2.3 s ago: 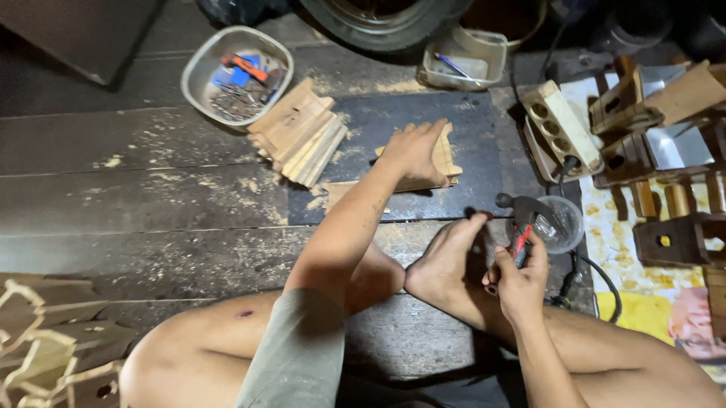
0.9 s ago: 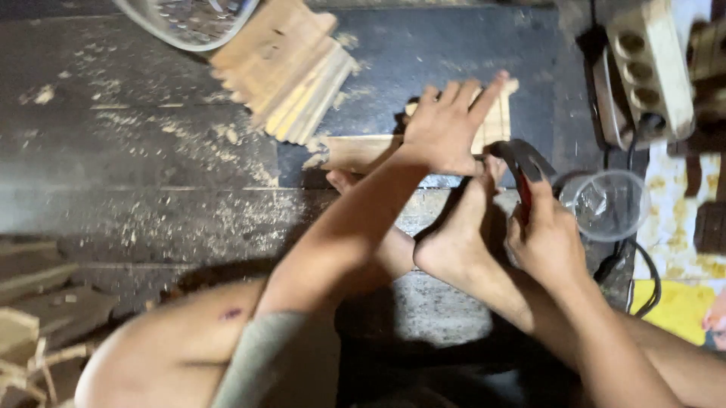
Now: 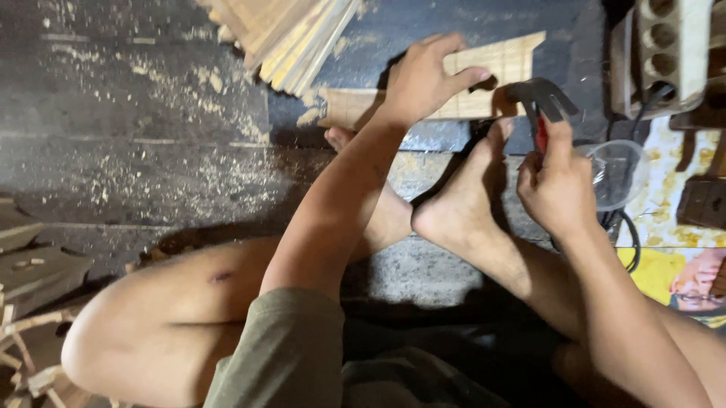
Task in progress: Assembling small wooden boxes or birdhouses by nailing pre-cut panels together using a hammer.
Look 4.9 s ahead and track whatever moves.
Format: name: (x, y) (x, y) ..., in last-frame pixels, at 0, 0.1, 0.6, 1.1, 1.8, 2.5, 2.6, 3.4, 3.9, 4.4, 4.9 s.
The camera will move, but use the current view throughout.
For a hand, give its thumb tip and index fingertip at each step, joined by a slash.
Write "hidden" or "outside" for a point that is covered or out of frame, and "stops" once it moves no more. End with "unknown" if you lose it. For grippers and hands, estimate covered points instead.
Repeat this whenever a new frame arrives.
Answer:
tapered wooden box with cutouts: (476, 82) (478, 96) (479, 81) (546, 189) outside (560, 341) (604, 393) (552, 371) outside outside outside
claw hammer with red and black handle: (541, 122) (571, 127) outside hidden hidden hidden hidden hidden hidden hidden hidden
left hand: (489, 76)/(468, 57) (486, 74)/(466, 50) (486, 109)/(496, 17) (483, 227)/(475, 119) outside/(615, 263) (476, 303)/(555, 242) (486, 350)/(564, 274) outside/(553, 407) outside outside outside
right hand: (538, 168)/(549, 125) (539, 167)/(550, 112) (589, 180)/(644, 135) (558, 190)/(596, 141) outside (564, 364)/outside (635, 271)/(676, 215) (523, 184)/(492, 160) (552, 294)/(506, 224) outside/(592, 353) (576, 349)/(606, 298)

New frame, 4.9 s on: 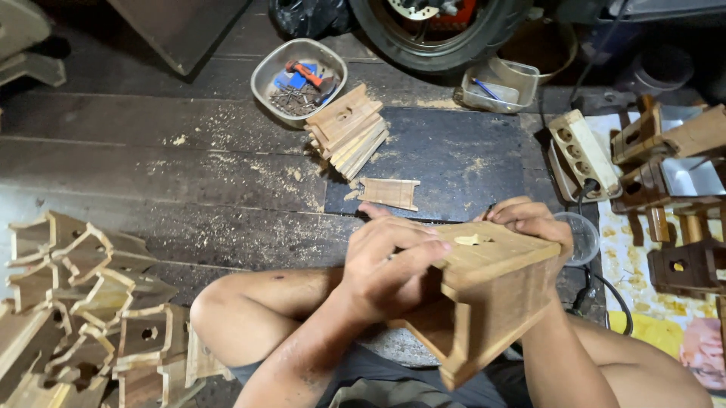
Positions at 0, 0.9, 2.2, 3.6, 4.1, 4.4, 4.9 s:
tapered wooden box with cutouts: (482, 292) (454, 278) (463, 290) (496, 293) (491, 288) (497, 299) (499, 304)
left hand: (436, 250)/(446, 254) (433, 247)/(446, 247) (467, 331)/(483, 301) (464, 331)/(495, 286) (471, 324)/(484, 248) (472, 328)/(485, 290) (450, 305)/(473, 291)
right hand: (503, 255)/(515, 230) (511, 232)/(515, 194) (512, 306)/(549, 263) (541, 330)/(548, 288) (494, 407)/(617, 279) (481, 384)/(587, 320) (601, 364)/(596, 337)

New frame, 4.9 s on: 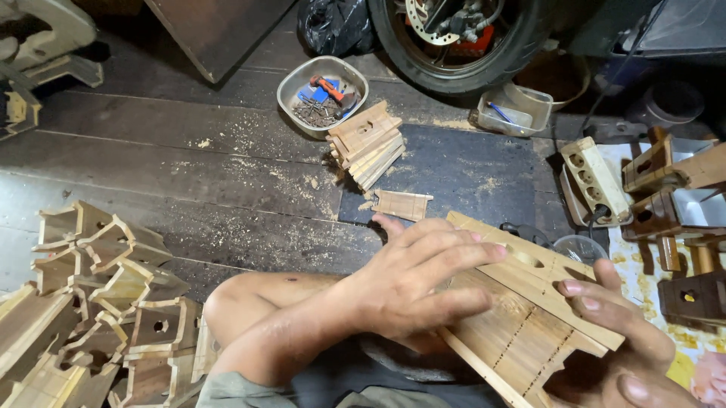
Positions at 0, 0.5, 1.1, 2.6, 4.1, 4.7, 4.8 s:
tapered wooden box with cutouts: (516, 312) (509, 299) (497, 282) (471, 196) (468, 196) (469, 204) (475, 204)
claw hammer with red and black handle: (525, 236) (525, 236) (525, 236) (525, 236) (525, 236) (519, 250) (527, 257)
left hand: (470, 310)/(492, 298) (418, 382)/(423, 233) (449, 370)/(444, 358) (465, 197)/(426, 176) (456, 180)/(437, 185) (462, 189)/(429, 175) (468, 195)/(437, 179)
right hand: (614, 373)/(609, 347) (598, 356)/(610, 310) (568, 346)/(550, 288) (572, 286)/(575, 284) (480, 217)/(482, 214) (507, 271)/(523, 265) (503, 277)/(528, 263)

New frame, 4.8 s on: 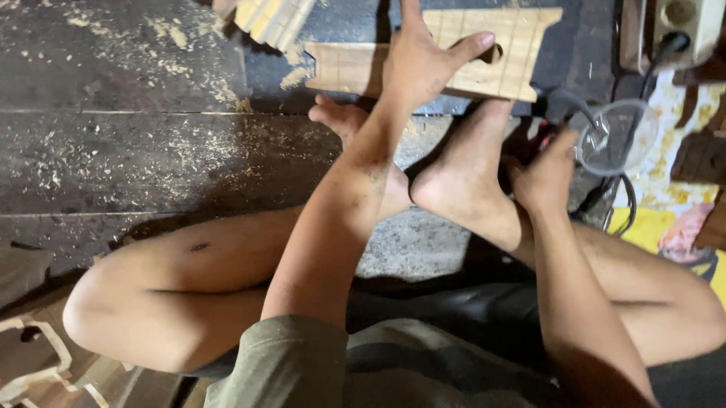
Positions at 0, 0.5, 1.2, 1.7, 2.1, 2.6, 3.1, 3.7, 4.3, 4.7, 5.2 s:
tapered wooden box with cutouts: (493, 53) (490, 53) (492, 58) (485, 59) (488, 43) (479, 62) (481, 65) (475, 57) (499, 84) (515, 217) (626, 334)
claw hammer with red and black handle: (554, 134) (622, 118) (541, 119) (536, 135) (513, 119) (526, 133) (565, 145) (580, 179) (534, 141) hidden hidden
left hand: (487, 39)/outside (492, 53)/(450, 9) (475, 27)/(448, 17) (477, 30)/outside (473, 29)/outside (470, 35)/(439, 0) (471, 28)/outside (474, 38)/(428, 9) (445, 135)/(469, 13) (521, 294)/(519, 215) (560, 350)/outside
right hand: (508, 159)/(548, 139) (574, 150)/(639, 118) (524, 151)/(550, 106) (523, 159)/(557, 120) (513, 155)/(525, 113) (519, 154)/(527, 135) (552, 158)/(559, 126) (561, 205)/(599, 161) (520, 162)/(545, 126) (562, 186)/(575, 141) outside

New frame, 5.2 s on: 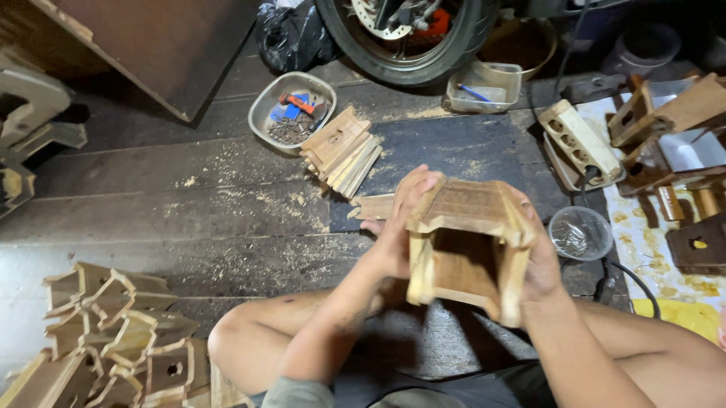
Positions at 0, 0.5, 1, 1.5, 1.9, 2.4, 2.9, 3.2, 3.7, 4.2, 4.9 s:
tapered wooden box with cutouts: (467, 247) (475, 228) (465, 185) (471, 186) (470, 194) (459, 183) (465, 185) (461, 185) (430, 169) (419, 242) (341, 297)
claw hammer with red and black handle: hidden hidden (517, 243) (525, 208) (522, 213) (536, 215) (483, 188) (487, 183) (508, 189) (479, 214) (396, 288)
left hand: (447, 265)/(434, 185) (451, 235)/(469, 175) (453, 207)/(478, 161) (478, 209)/(482, 165) (477, 208)/(482, 163) (463, 186)/(451, 148) (443, 173)/(440, 175) (445, 172)/(441, 175) (442, 198)/(440, 169) (416, 301)/(360, 225) (363, 381)/(275, 293)
right hand: (522, 203)/(491, 180) (495, 248)/(514, 189) (510, 261)/(517, 259) (517, 237)/(528, 216) (513, 232)/(521, 206) (524, 235)/(538, 201) (481, 212)/(484, 181) (484, 199)/(496, 169) (496, 198)/(520, 174) (442, 292)/(448, 185) (363, 341)/(372, 315)

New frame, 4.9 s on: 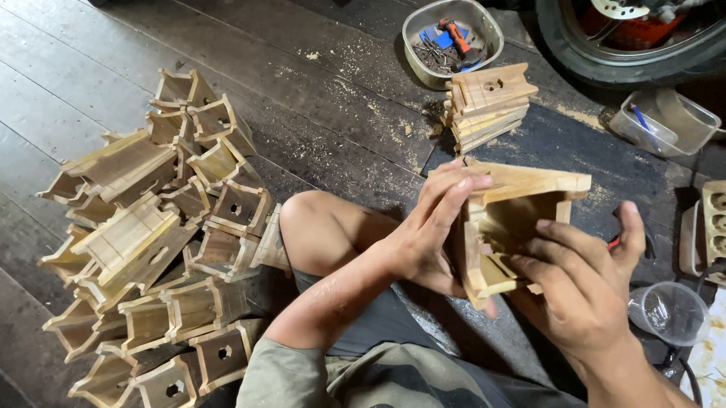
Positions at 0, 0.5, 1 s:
tapered wooden box with cutouts: (516, 229) (482, 273) hidden
left hand: (491, 315)/(473, 187) (458, 381)/(441, 232) (281, 272)/(267, 234)
right hand: (513, 281)/(518, 264) (492, 334)/(493, 315) unknown

